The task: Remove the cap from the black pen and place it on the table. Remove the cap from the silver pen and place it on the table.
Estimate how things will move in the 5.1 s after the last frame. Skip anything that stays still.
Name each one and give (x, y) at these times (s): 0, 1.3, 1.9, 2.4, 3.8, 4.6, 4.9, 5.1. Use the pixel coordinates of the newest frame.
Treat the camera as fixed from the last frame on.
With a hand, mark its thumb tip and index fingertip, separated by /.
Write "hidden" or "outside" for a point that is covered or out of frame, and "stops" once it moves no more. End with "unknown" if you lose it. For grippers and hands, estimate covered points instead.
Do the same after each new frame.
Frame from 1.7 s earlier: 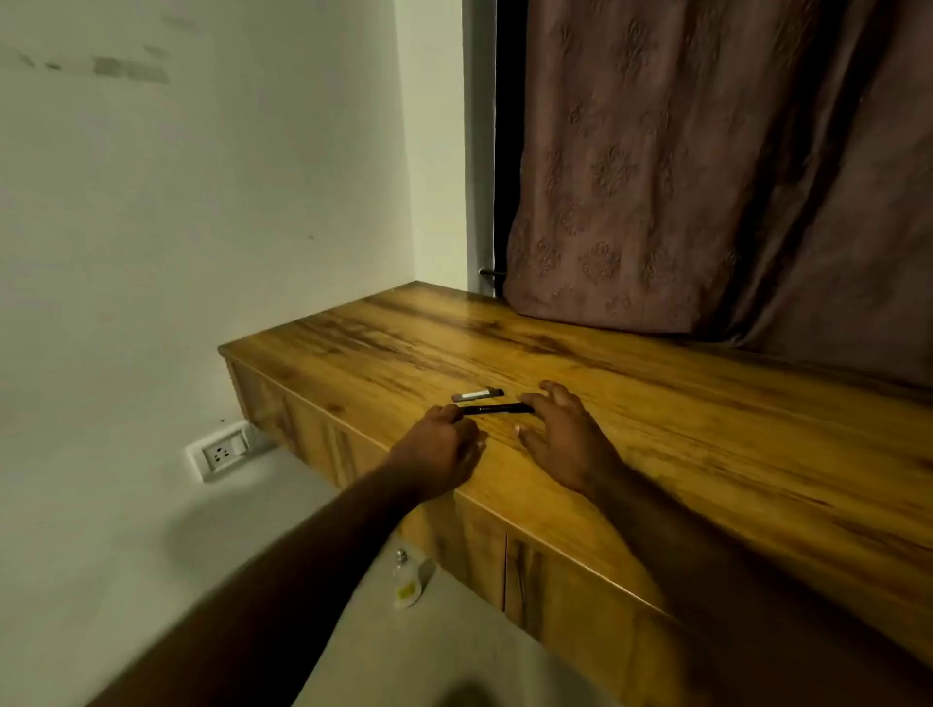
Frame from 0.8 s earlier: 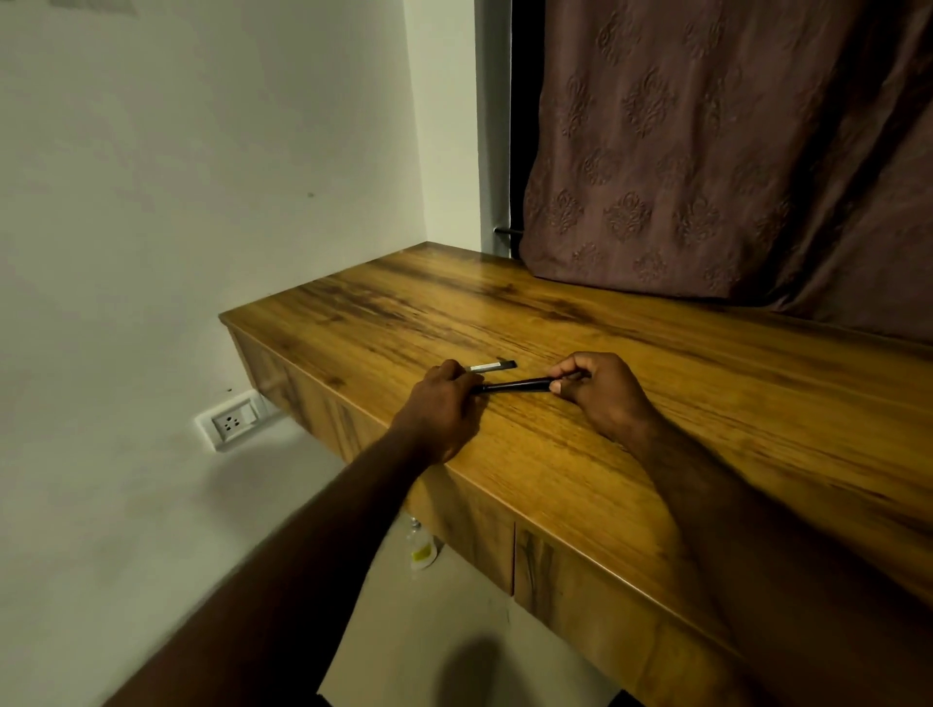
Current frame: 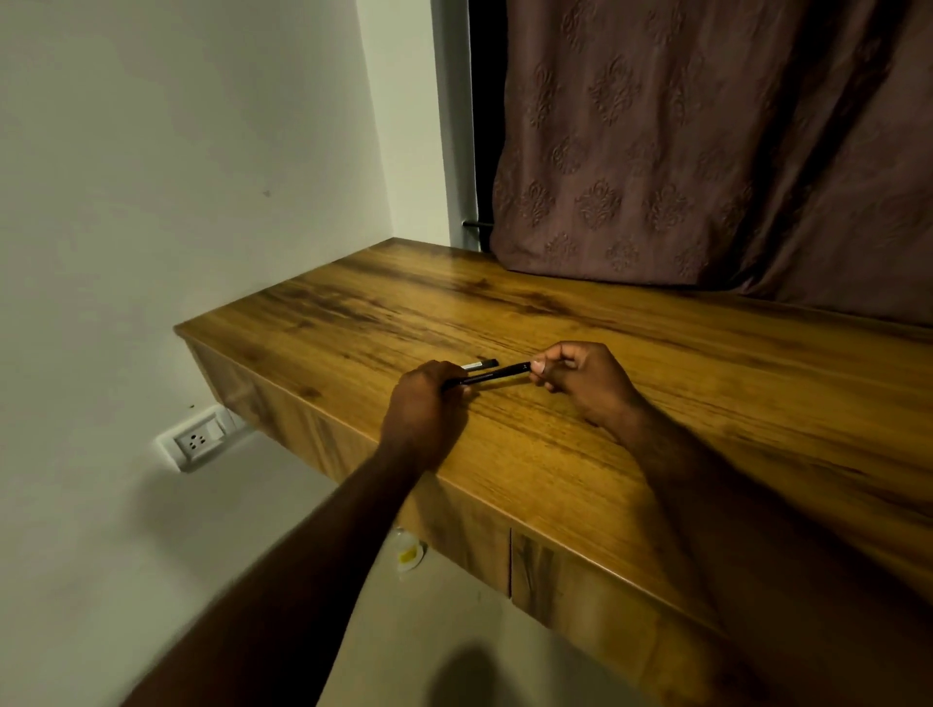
small black pen cap: hidden hidden (575, 344) (573, 371) hidden (571, 371) stops
right hand: (534, 364)/(530, 366) (545, 354)/(543, 365) (581, 347)/(575, 343) (582, 367)/(563, 359) (549, 364)/(545, 367) (584, 367)/(587, 371) (583, 377)/(585, 382) (584, 377)/(593, 387)

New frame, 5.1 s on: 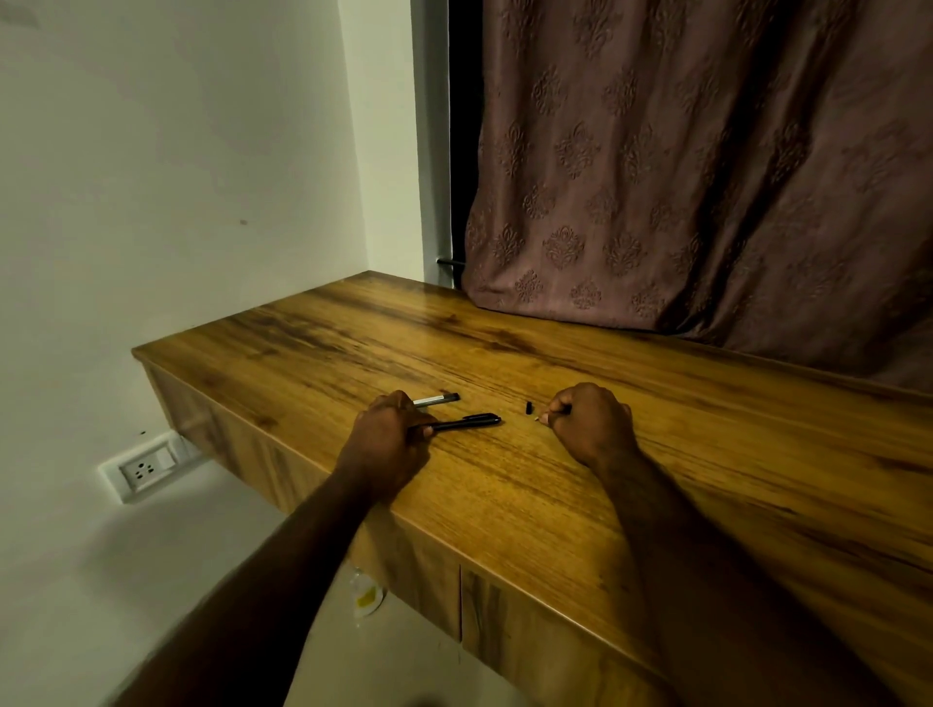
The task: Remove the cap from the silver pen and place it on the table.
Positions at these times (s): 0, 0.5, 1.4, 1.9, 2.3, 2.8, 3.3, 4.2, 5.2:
black pen: (455, 424) (456, 425) (456, 428) (460, 431) (473, 433) stops
silver pen (slim lead case): (429, 401) (429, 401) (429, 401) (429, 401) (430, 401) (432, 395) (473, 395) (471, 401) (473, 406)
dark square cap of the silver pen: (452, 396) (452, 396) (452, 396) (452, 396) (452, 398) (448, 389) (497, 386) (532, 389) (544, 436)
left hand: (426, 429)/(435, 425) (428, 430)/(438, 423) (430, 434)/(435, 428) (433, 433)/(423, 425) (406, 399)/(406, 390) (416, 404)/(421, 411) (458, 403)/(459, 392) (460, 403)/(460, 392) (466, 412)/(463, 399)
right hand: (542, 413)/(550, 423) (558, 391)/(551, 394) (489, 423)/(480, 416) (486, 433)/(484, 431) (506, 403)/(500, 405) (505, 399)/(496, 398) (503, 387)/(499, 383) (526, 392)/(525, 381) (546, 406)/(536, 404)

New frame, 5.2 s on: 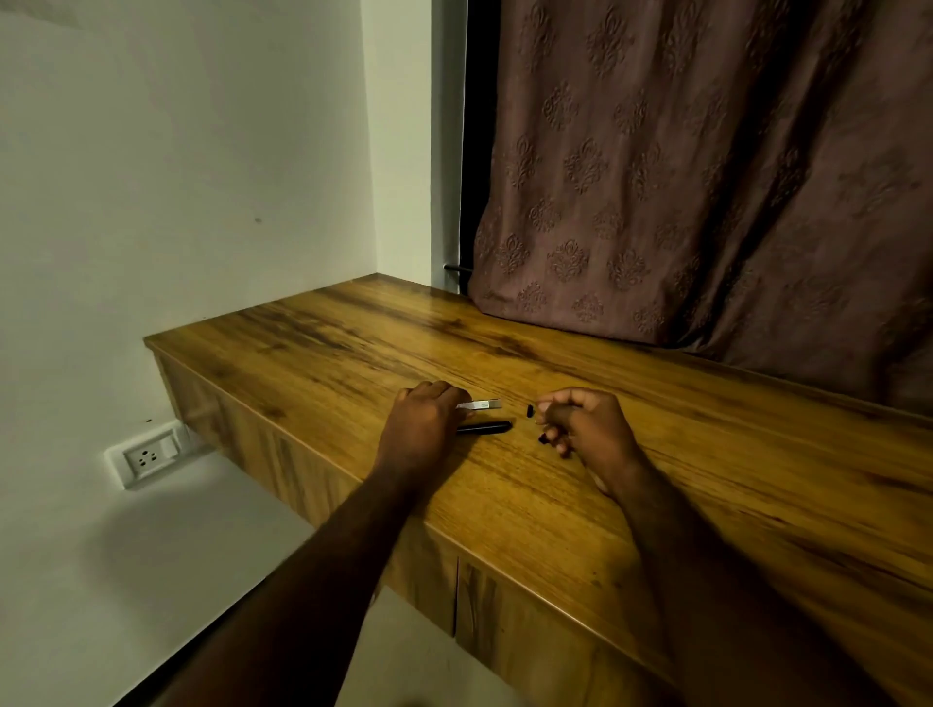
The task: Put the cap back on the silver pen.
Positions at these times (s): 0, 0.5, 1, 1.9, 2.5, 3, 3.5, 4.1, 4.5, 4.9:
silver pen (slim lead case): (477, 405) (485, 411) (488, 412) (486, 408) (495, 412) (499, 412) (500, 412) (499, 407) (486, 402) (484, 405)
left hand: (469, 411)/(467, 399) (472, 421)/(477, 408) (468, 427)/(478, 402) (469, 420)/(476, 399) (473, 427)/(475, 414) (472, 429)/(479, 411) (476, 429)/(485, 409) (452, 429)/(496, 377) (454, 421)/(477, 374) (461, 416)/(474, 388)
right hand: (547, 409)/(538, 407) (507, 410)/(504, 417) (503, 418)/(500, 420) (506, 406)/(499, 413) (508, 414)/(502, 418) (511, 410)/(509, 414) (512, 410)/(508, 413) (510, 409)/(507, 410) (501, 405)/(497, 408) (510, 393)/(503, 407)

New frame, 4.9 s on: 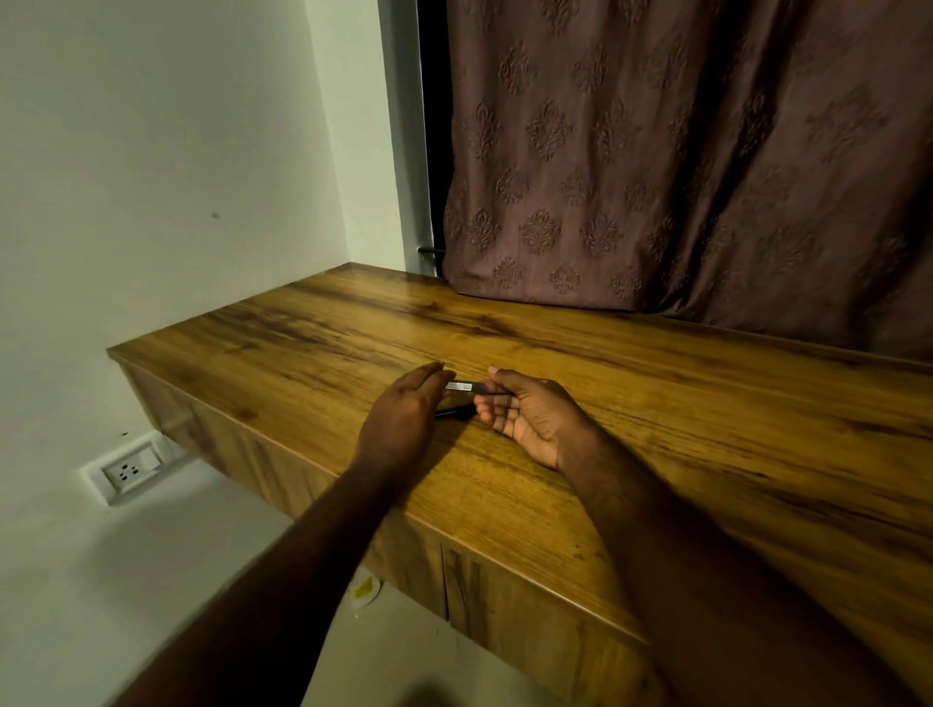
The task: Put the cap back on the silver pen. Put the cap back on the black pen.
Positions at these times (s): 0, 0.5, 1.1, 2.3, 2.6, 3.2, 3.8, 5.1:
silver pen (slim lead case): (459, 386) (455, 379) (454, 377) (435, 370) (437, 372) (436, 372) (435, 373) (442, 378)
dark square cap of the silver pen: hidden hidden hidden (525, 415) (525, 415) (525, 415) (525, 415) (508, 360)
left hand: (436, 400)/(447, 370) (438, 393)/(441, 366) (439, 388)/(441, 369) (435, 382)/(431, 375) (436, 384)/(430, 379) (436, 384)/(430, 381) (434, 387)/(429, 379) (437, 388)/(438, 375)
right hand: (484, 372)/(477, 387) (487, 373)/(474, 381) (487, 373)/(483, 377) (563, 366)/(556, 371) (537, 372)/(534, 383) (516, 394)/(527, 409) (536, 386)/(539, 403) (510, 363)/(502, 344)

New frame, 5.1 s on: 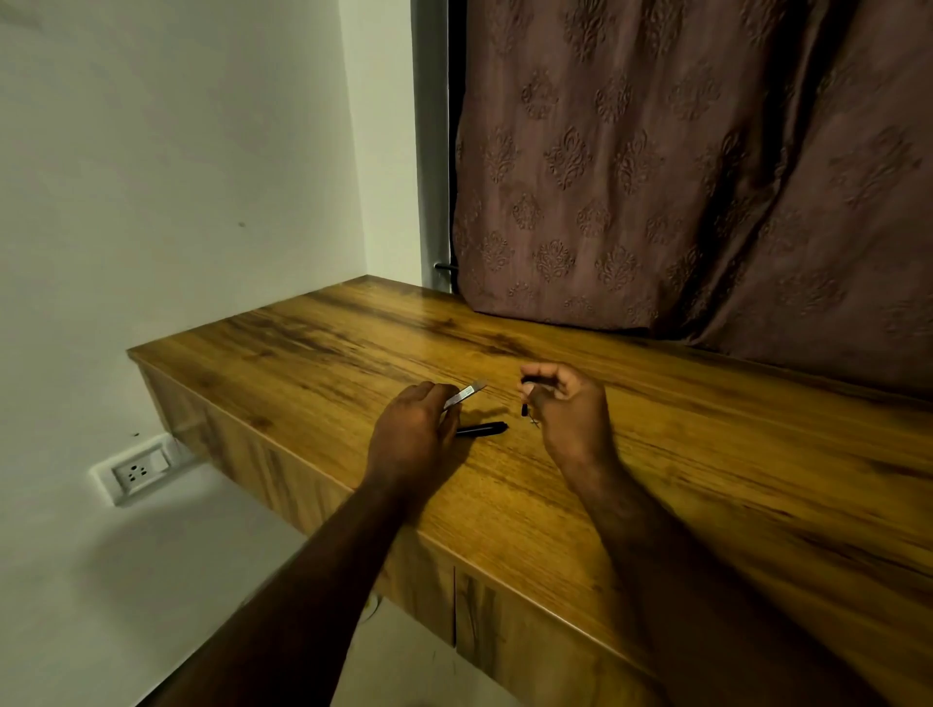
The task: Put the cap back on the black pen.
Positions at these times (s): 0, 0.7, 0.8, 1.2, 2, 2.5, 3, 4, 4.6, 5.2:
black pen: (468, 431) (468, 431) (468, 431) (468, 431) (468, 431) (468, 431) (466, 434) (467, 431) (444, 349) (477, 365)
silver pen (slim lead case): (461, 396) (474, 396) (472, 395) (469, 400) (411, 384) (430, 395) (426, 397) (414, 401) stops
dark square cap of the silver pen: (528, 382) (503, 386) (502, 387) (494, 399) (426, 373) (444, 394) (445, 395) (445, 395) hidden hidden
left hand: (455, 407)/(456, 394) (461, 408)/(464, 389) (460, 407)/(463, 387) (458, 412)/(459, 390) (400, 395)/(401, 393) (424, 401)/(417, 395) (455, 437)/(451, 416) (461, 430)/(463, 425) (464, 360)/(467, 364) (496, 367)/(494, 385)
right hand: (530, 385)/(522, 366) (510, 390)/(516, 374) (507, 391)/(514, 374) (500, 401)/(518, 381) (498, 391)/(499, 383) (498, 387)/(497, 384) (567, 396)/(571, 411) (553, 405)/(556, 408) (504, 384)/(498, 395) (495, 389)/(490, 398)

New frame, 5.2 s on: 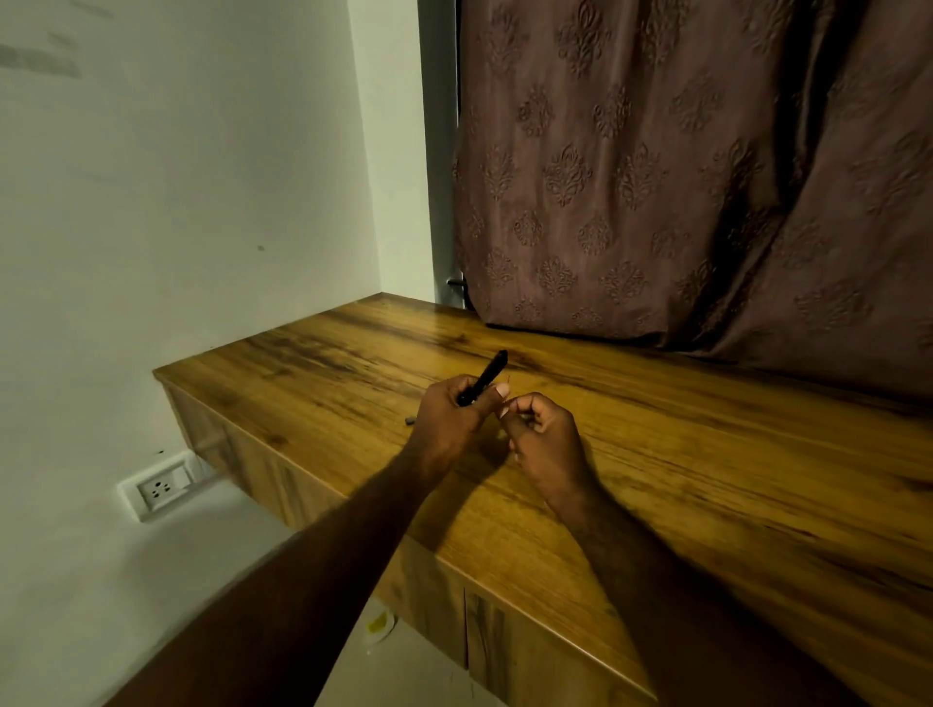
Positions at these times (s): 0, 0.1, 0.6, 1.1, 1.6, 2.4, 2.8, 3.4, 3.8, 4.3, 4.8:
black pen: (478, 385) (472, 390) (481, 416) (483, 415) (485, 414) (485, 415) (484, 418) stops
left hand: (503, 384)/(501, 402) (491, 384)/(485, 412) (482, 418)/(480, 422) (480, 423)/(482, 423) (489, 421)/(480, 427) (490, 422)/(483, 429) (491, 424)/(484, 430) (493, 423)/(484, 430) (490, 422)/(487, 427) (493, 422)/(483, 430) (478, 421)/(474, 422)
right hand: (503, 406)/(498, 415) (512, 405)/(507, 409) (531, 398)/(532, 392) (533, 394)/(531, 389) (529, 397)/(527, 392) (523, 402)/(521, 398) (523, 405)/(517, 405) (521, 422)/(508, 414) (541, 409)/(533, 391) (535, 405)/(529, 386) (573, 412)/(568, 406)

